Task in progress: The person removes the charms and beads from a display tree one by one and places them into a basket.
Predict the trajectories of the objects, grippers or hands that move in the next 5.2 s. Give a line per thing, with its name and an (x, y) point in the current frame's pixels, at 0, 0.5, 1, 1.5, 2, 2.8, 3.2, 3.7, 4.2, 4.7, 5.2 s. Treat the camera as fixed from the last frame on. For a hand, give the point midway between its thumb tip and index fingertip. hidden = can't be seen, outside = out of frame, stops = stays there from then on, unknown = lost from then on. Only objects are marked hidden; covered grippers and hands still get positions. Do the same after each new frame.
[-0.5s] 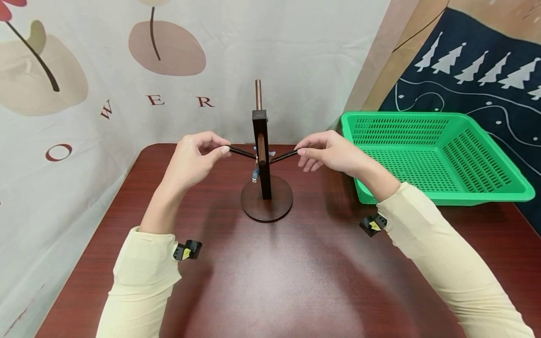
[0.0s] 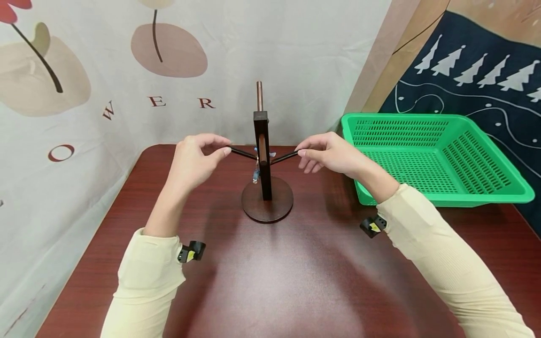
left hand: (221, 146) (240, 153) (255, 159) (258, 159) (257, 158) (235, 150) (228, 143) (220, 134) (220, 128) stops
right hand: (290, 154) (290, 154) (290, 154) (289, 154) (290, 155) (301, 156) (306, 160) (309, 163) (307, 165) (295, 163) (281, 157)

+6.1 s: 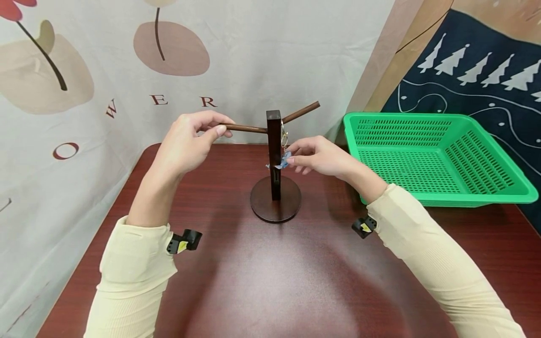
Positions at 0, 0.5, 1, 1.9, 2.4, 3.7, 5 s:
pale blue charm with gold clasp: (286, 159) (290, 158) (300, 153) (323, 137) (333, 134) (356, 126) (408, 152)
right hand: (279, 159) (285, 159) (295, 152) (318, 136) (328, 132) (351, 125) (402, 150)

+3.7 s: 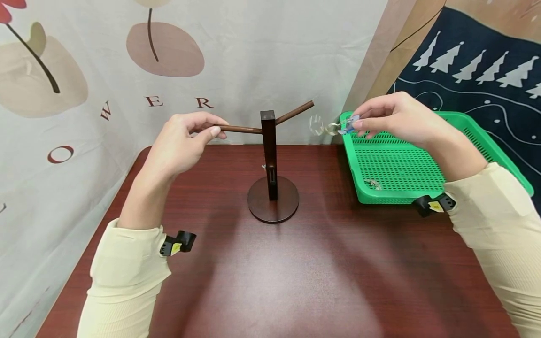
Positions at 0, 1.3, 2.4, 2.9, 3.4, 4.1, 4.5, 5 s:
pale blue charm with gold clasp: (350, 125) (403, 150) (406, 177) hidden hidden hidden hidden hidden
left hand: (215, 128) (215, 128) (215, 127) (215, 127) (217, 136) (260, 178) (268, 181) (268, 181)
right hand: (346, 124) (398, 149) (401, 172) (401, 172) (397, 171) (385, 172) (375, 170) (357, 172)

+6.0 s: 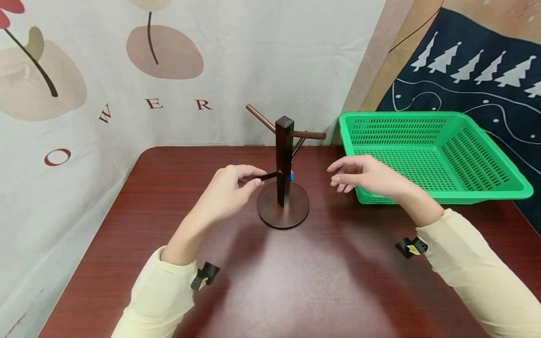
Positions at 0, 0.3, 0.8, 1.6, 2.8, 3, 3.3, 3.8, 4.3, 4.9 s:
bright blue bead keychain: (292, 177) (292, 177) (292, 177) (294, 182) (315, 166) (321, 161) (328, 156) (345, 145) (366, 141) (391, 145)
left hand: (255, 180) (252, 177) (250, 174) (247, 165) stops
right hand: (325, 177) (312, 179) (299, 181) (285, 183) (305, 170) (312, 164) (320, 159) (336, 149) (357, 144) (383, 147)

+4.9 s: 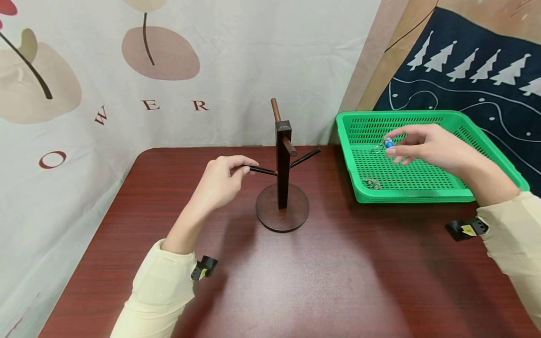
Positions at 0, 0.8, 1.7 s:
bright blue bead keychain: (388, 144) (407, 158) hidden
right hand: (380, 146) (399, 159) (396, 170)

